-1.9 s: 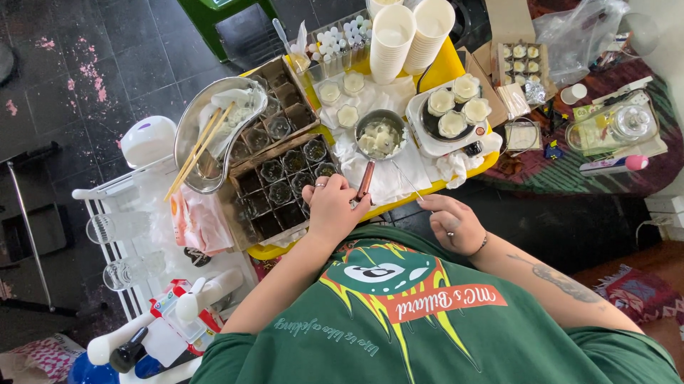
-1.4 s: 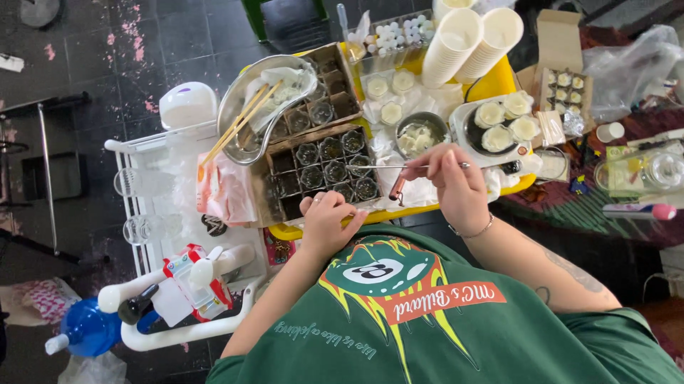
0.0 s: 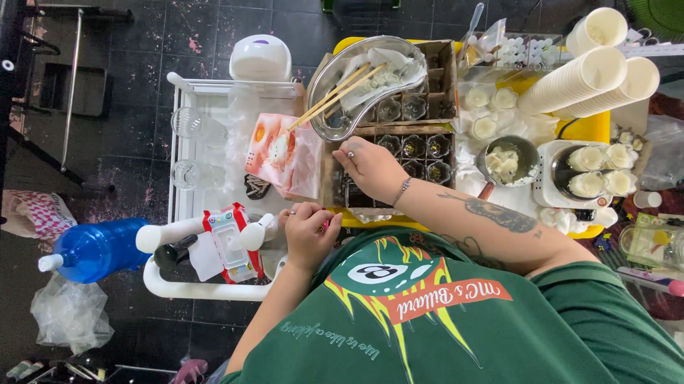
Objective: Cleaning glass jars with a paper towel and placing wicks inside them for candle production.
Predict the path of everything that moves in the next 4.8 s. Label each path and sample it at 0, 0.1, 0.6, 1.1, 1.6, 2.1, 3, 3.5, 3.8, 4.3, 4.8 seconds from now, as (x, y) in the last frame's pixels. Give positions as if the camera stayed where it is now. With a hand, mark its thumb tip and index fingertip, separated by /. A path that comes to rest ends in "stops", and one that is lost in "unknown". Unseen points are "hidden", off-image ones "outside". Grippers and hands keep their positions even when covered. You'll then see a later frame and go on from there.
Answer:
thin metal spoon: hidden hidden (341, 162) (338, 165) hidden hidden (351, 178) (538, 172) (554, 206) (528, 209) (539, 217)
left hand: (340, 217)/(332, 219) (339, 217)/(331, 219) (334, 217)/(328, 220) (333, 216)/(327, 218) (327, 214)/(322, 218) (322, 217)/(315, 220) (319, 210)/(313, 214) (368, 203)/(360, 206) (425, 205)/(414, 209) (492, 222)/(472, 218) (491, 223)/(473, 219)
right hand: (338, 154)/(347, 159) (336, 155)/(344, 159) (340, 143)/(347, 151) (337, 148)/(343, 159) (325, 197)/(327, 189) (332, 202)/(330, 196) (367, 155)/(367, 166) (632, 198)/(598, 204) (562, 241)/(557, 244) (521, 248)/(518, 244) (538, 266)/(540, 263)

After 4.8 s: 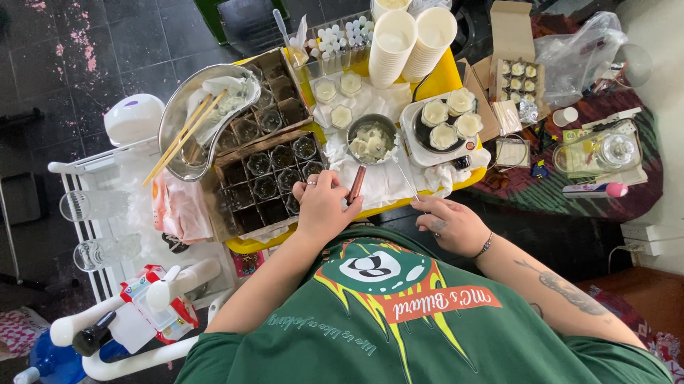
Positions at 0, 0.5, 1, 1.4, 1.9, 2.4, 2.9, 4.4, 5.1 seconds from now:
thin metal spoon: (407, 179) (415, 153) (429, 162) (418, 161) (275, 218) hidden hidden (244, 204) hidden
left hand: (360, 202)/(345, 204) (360, 201)/(346, 202) (360, 202)/(345, 201) (348, 199)/(334, 200) (258, 263)/(250, 264) (234, 264)/(227, 264) (228, 258)/(222, 258) (227, 247)/(222, 246) (231, 241)/(226, 239)
right hand: (424, 225)/(421, 222) (466, 168)/(451, 170) (487, 176)/(477, 183) (505, 170)/(483, 177) (297, 205)/(295, 214) (235, 231)/(237, 227) (249, 235)/(246, 232) (260, 205)/(261, 202) (267, 211)/(267, 211)

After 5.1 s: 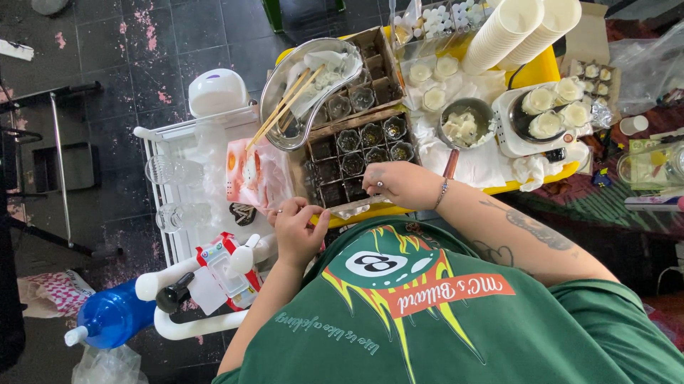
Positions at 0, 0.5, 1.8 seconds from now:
right hand: (371, 189)/(369, 188) (372, 200)/(371, 198) (379, 205)/(374, 206)

